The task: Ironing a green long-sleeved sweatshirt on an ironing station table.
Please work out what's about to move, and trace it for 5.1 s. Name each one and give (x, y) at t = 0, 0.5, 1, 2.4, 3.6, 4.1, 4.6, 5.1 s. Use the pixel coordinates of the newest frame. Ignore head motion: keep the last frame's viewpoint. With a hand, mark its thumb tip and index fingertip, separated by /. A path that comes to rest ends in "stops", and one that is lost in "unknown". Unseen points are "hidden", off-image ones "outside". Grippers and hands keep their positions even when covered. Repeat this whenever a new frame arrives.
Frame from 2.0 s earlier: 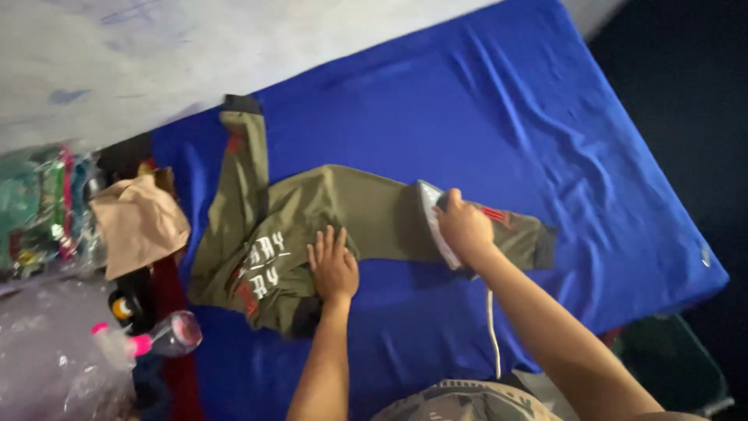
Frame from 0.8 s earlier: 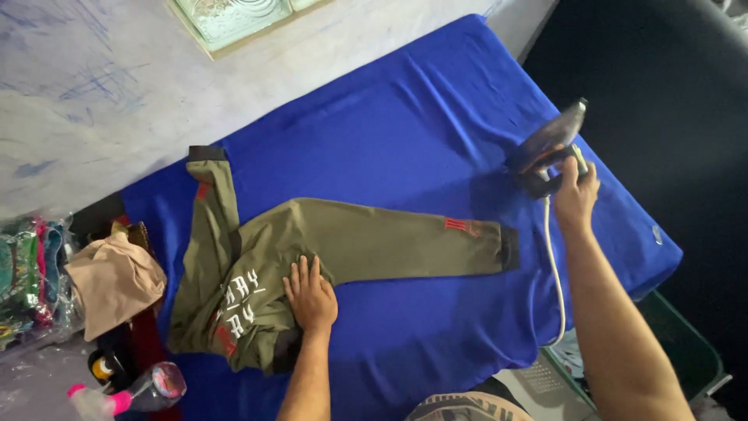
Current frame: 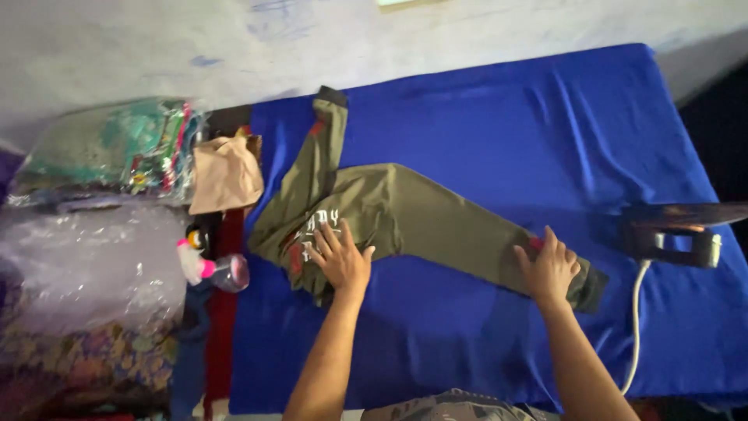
olive green long-sleeved sweatshirt: (356, 222) (393, 269) (412, 280) (409, 284) (481, 300) (483, 304) (491, 302) (503, 294)
left hand: (369, 247)/(343, 216) (429, 336)/(425, 301) (396, 249)/(395, 215) (351, 237)/(343, 228) (432, 283)/(415, 268) (378, 285)/(366, 274) (461, 249)/(458, 247) (421, 338)/(392, 304)
right hand: (519, 247)/(549, 228) (524, 264)/(531, 259) (438, 252)/(440, 218) (522, 232)/(527, 219) (504, 227)/(536, 205) (510, 233)/(523, 229) (546, 230)/(539, 218) (573, 181)/(579, 181)

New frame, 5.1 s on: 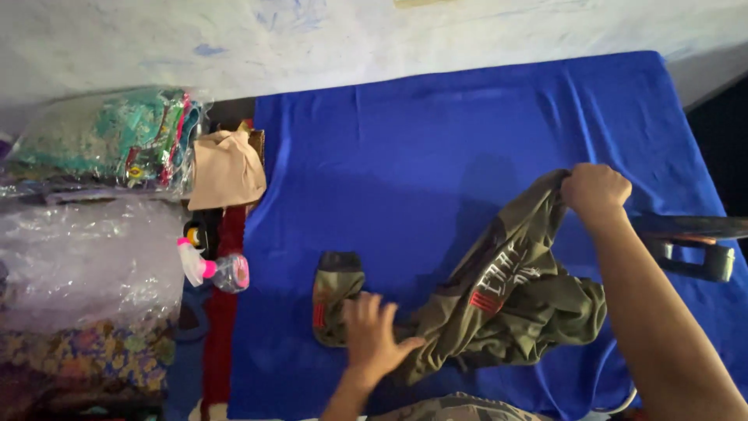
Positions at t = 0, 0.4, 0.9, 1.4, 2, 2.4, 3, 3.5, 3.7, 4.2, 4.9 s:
olive green long-sleeved sweatshirt: (503, 292) (496, 288) (443, 232) (411, 215) (415, 215) (423, 224) (434, 253) (440, 263) (440, 264) (436, 268) (427, 264)
left hand: (423, 339)/(393, 304) (384, 306)/(375, 290) (342, 227)/(343, 231) (345, 258)/(306, 255) (369, 284)/(364, 275) (366, 289)/(361, 288) (371, 275)/(364, 268) (374, 206)/(361, 191) (381, 194)/(359, 171) (390, 186)/(375, 180) (337, 182)/(323, 183)
right hand: (575, 179)/(581, 180) (536, 189)/(546, 189) (449, 118)/(458, 73) (436, 302)/(454, 266) (513, 279)/(518, 263) (540, 302)/(541, 301) (548, 243)/(552, 232) (526, 215)/(535, 215) (517, 252)/(531, 244) (486, 174)/(489, 162) (531, 245)/(539, 248)

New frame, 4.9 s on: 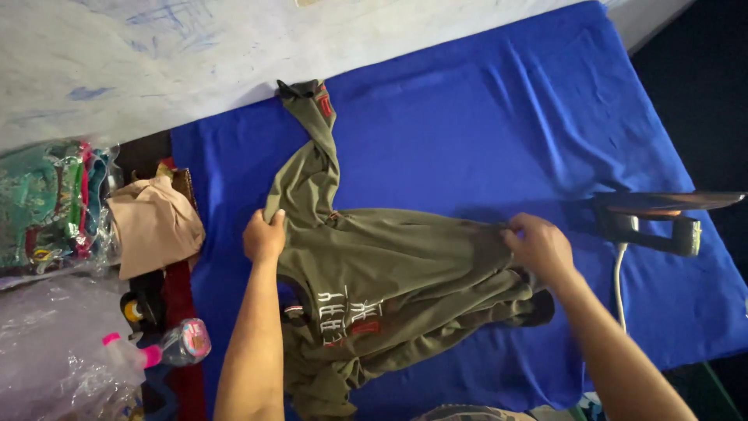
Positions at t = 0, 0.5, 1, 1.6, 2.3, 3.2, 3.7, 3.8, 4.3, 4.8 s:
olive green long-sleeved sweatshirt: (397, 281) (398, 273) (405, 276) (381, 229) (367, 221) (375, 229) (375, 222) (377, 224) (375, 231) (368, 228)
left hand: (281, 209)/(267, 211) (296, 203)/(271, 188) (316, 200)/(274, 179) (235, 142)/(220, 149) (389, 337)/(365, 318) (355, 366)/(353, 356) (355, 367)/(357, 354) (353, 366)/(356, 352) (302, 324)/(267, 327) (267, 338)/(251, 348)
right hand: (502, 242)/(512, 239) (503, 226)/(514, 236) (522, 199)/(520, 197) (485, 106)/(490, 100) (491, 197)/(497, 189) (533, 235)/(536, 223) (544, 251)/(553, 247) (548, 250)/(556, 243) (543, 250)/(557, 244) (549, 248)/(555, 242)

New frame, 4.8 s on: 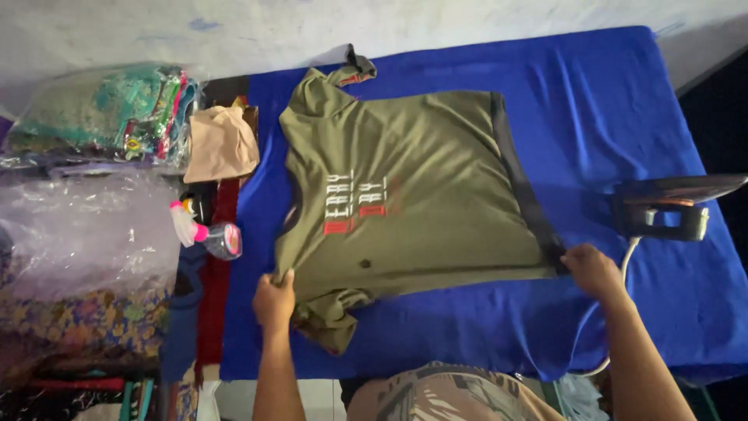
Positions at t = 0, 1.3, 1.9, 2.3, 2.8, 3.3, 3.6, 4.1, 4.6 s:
olive green long-sleeved sweatshirt: (403, 196) (405, 207) (408, 208) (416, 191) (434, 183) (436, 180) (439, 168) (440, 173) (432, 168)
left hand: (292, 270)/(276, 278) (307, 184)/(282, 189) (339, 142)/(319, 116) (478, 108)/(474, 88) (508, 102)/(513, 96) (510, 94)/(508, 81) (536, 157)/(545, 150) (552, 157)/(552, 150) (525, 179)/(528, 153)
right hand: (565, 254)/(572, 251) (494, 124)/(515, 110) (505, 124)/(534, 116) (507, 164)/(525, 171) (532, 200)/(548, 197) (561, 228)/(572, 236) (553, 226)/(568, 220) (562, 235)/(575, 240) (547, 177)/(554, 177)

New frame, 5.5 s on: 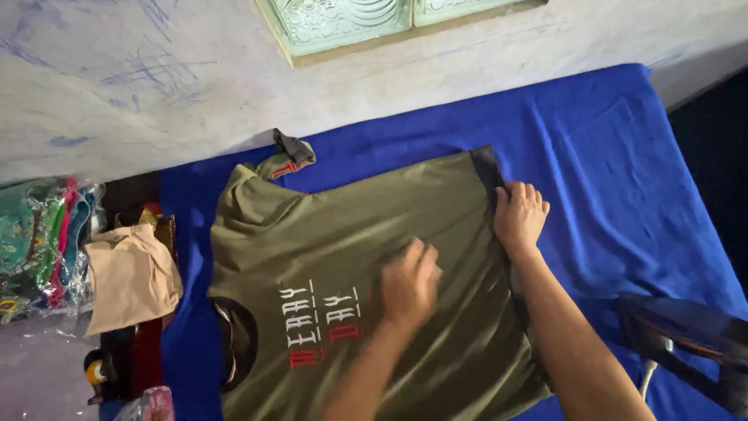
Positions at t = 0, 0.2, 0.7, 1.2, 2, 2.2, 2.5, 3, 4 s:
clothes iron with white cord: (686, 343) (686, 343) (686, 343) (686, 343) (686, 343) (686, 343) (686, 343) (692, 339) (416, 400)
left hand: (440, 272)/(432, 250) (340, 202)/(333, 178) (366, 217)/(347, 197) (439, 353)/(431, 323) outside (412, 406)/(407, 389) (364, 380)/(335, 347) (357, 389)/(323, 361) (332, 390)/(303, 367)
right hand: (499, 190)/(508, 187) (500, 191)/(507, 191) (494, 197)/(505, 192) (538, 300)/(545, 291) (521, 349)/(531, 334) (518, 333)/(527, 319) (476, 341)/(493, 311) (650, 323)/(719, 350) (404, 373)/(423, 360)

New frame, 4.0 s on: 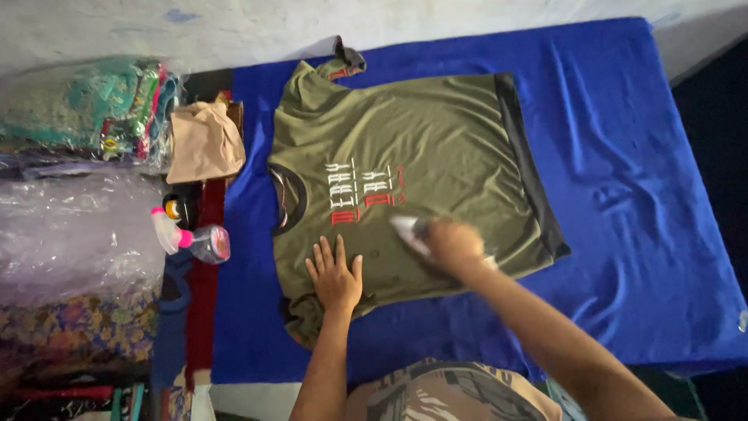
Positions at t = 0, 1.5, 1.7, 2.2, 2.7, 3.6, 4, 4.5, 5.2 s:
olive green long-sleeved sweatshirt: (409, 187) (409, 187) (409, 187) (395, 183) (386, 180) (397, 185) (397, 185) (397, 185) (400, 190)
clothes iron with white cord: (435, 242) (435, 264) (444, 227) (398, 240) (421, 244) (430, 247) (468, 205) (468, 204) (376, 230)
left hand: (358, 257)/(337, 235) (350, 256)/(329, 238) (312, 262)/(285, 249) (292, 272)/(276, 275) (366, 292)/(348, 271) (388, 287)/(381, 256) (395, 294)/(365, 243) (394, 278)/(366, 241) (307, 235)/(285, 232)
right hand: (423, 240)/(438, 235) (417, 266)/(440, 256) (428, 213)/(452, 206) (387, 234)/(411, 227) (416, 235)/(442, 223) (417, 241)/(439, 236) (456, 190)/(485, 191) (460, 191)/(489, 196) (375, 242)/(395, 233)

